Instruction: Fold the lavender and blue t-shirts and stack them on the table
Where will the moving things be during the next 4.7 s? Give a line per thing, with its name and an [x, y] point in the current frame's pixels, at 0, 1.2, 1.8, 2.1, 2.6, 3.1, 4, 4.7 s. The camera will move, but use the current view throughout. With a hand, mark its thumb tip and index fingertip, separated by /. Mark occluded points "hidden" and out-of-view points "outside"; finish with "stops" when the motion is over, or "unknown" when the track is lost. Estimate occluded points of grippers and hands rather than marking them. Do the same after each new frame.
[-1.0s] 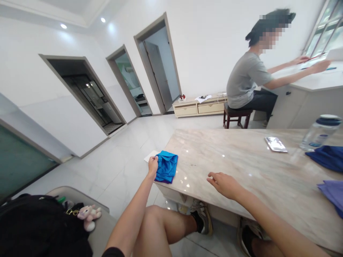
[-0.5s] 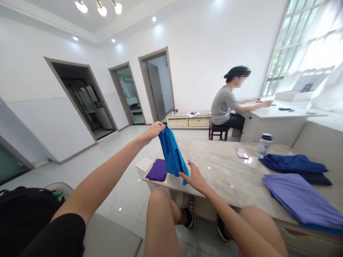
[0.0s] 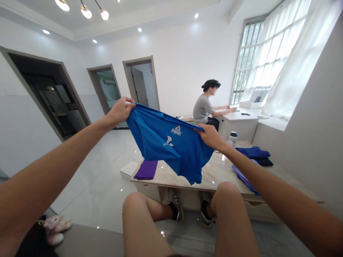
bright blue t-shirt: [171, 143] [201, 165] [204, 185] [191, 185] [190, 190] [194, 178] [201, 174] [196, 207]
right hand: [195, 127]/[195, 133] [198, 133]/[199, 139] [198, 144]/[194, 148] [197, 154]/[194, 152] [196, 174]/[198, 177] [193, 154]/[193, 157] [220, 145]/[214, 151] [226, 172]/[220, 164]

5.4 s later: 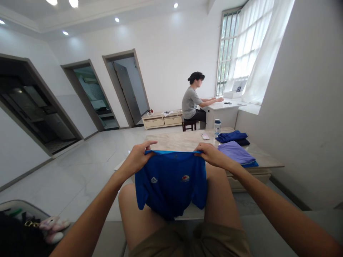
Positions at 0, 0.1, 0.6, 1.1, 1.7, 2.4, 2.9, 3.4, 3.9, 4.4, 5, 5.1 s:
bright blue t-shirt: [171, 182] [170, 179] [182, 164] [181, 161] [183, 156] [185, 168] [185, 170] [186, 172] [184, 165] [181, 163] [184, 168] [184, 169]
left hand: [155, 150]/[158, 143] [153, 148]/[154, 148] [155, 162]/[149, 163] [148, 145]/[148, 147] [142, 152]/[143, 150] [171, 153]/[169, 149] [173, 154]/[171, 150] [169, 146]/[168, 144] [171, 155]/[169, 151] [159, 165]/[158, 164] [163, 157]/[163, 155] [161, 155]/[161, 153]
right hand: [196, 152]/[194, 153] [196, 143]/[194, 146] [194, 123]/[196, 123] [209, 139]/[211, 140] [219, 133]/[218, 136] [196, 150]/[196, 146] [194, 152]/[195, 148] [192, 144]/[192, 141] [194, 154]/[194, 149] [203, 166]/[203, 162] [211, 152]/[215, 154] [211, 149]/[217, 151]

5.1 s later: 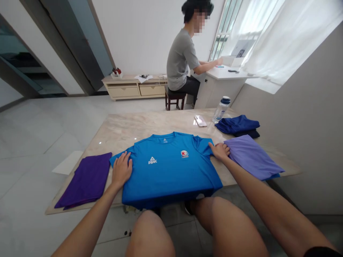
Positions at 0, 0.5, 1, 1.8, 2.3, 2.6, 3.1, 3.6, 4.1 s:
bright blue t-shirt: [169, 169] [169, 170] [169, 171] [170, 172] [169, 170] [171, 170] [172, 169] [172, 169] [170, 132]
left hand: [131, 160]/[131, 154] [131, 160]/[131, 154] [131, 160]/[131, 154] [118, 166]/[112, 162] [123, 159]/[120, 160] [150, 148]/[145, 147] [143, 146]/[137, 140] [146, 146]/[144, 145] [139, 106]/[138, 106]
right hand: [209, 144]/[216, 146] [213, 141]/[216, 141] [188, 141]/[185, 141] [206, 152]/[204, 148] [209, 155]/[207, 152] [209, 155]/[207, 153] [197, 142]/[197, 139] [192, 138]/[193, 136] [195, 104]/[196, 104]

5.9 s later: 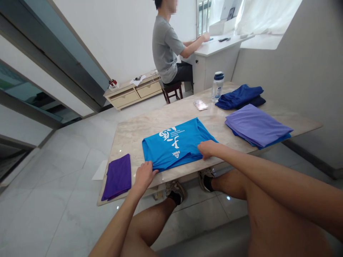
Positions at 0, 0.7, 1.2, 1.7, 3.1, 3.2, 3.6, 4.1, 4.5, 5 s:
bright blue t-shirt: [178, 144] [176, 146] [177, 147] [178, 147] [179, 153] [177, 151] [177, 150] [177, 153] [176, 151] [176, 155]
left hand: [156, 171]/[152, 168] [153, 173]/[153, 175] [164, 175]/[165, 170] [178, 179]/[175, 170] [163, 173]/[166, 171] [162, 172]/[165, 171] [161, 170]/[164, 169] [164, 181]/[165, 178] [181, 169]/[180, 166] [218, 147]/[206, 145]
right hand: [204, 162]/[201, 157] [188, 160]/[183, 155] [187, 170]/[183, 167] [192, 170]/[189, 168] [200, 154]/[197, 154] [198, 155]/[193, 152] [196, 151]/[193, 152] [202, 151]/[204, 149] [204, 145]/[204, 141] [223, 140]/[221, 140]

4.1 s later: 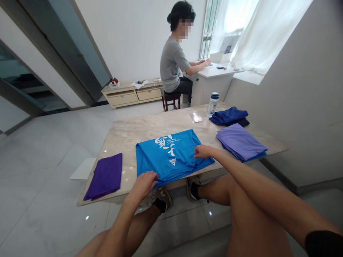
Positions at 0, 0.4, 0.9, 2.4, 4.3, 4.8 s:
bright blue t-shirt: [171, 157] [170, 155] [171, 159] [158, 164] [160, 166] [160, 166]
left hand: [155, 183]/[157, 181] [174, 173]/[173, 170] [209, 156]/[198, 153] [153, 167]/[151, 177] unknown
right hand: [195, 157]/[196, 156] [196, 153]/[197, 150] [213, 150]/[212, 151] [159, 139]/[162, 139] [179, 160]/[182, 160] [177, 159]/[179, 160]

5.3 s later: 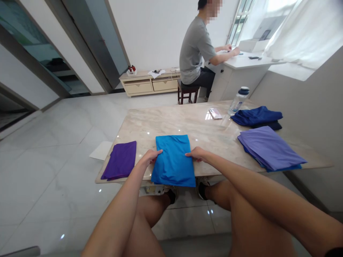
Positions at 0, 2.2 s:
bright blue t-shirt: [174, 160] [324, 159]
right hand: [183, 155]/[191, 155] [325, 128]/[342, 135]

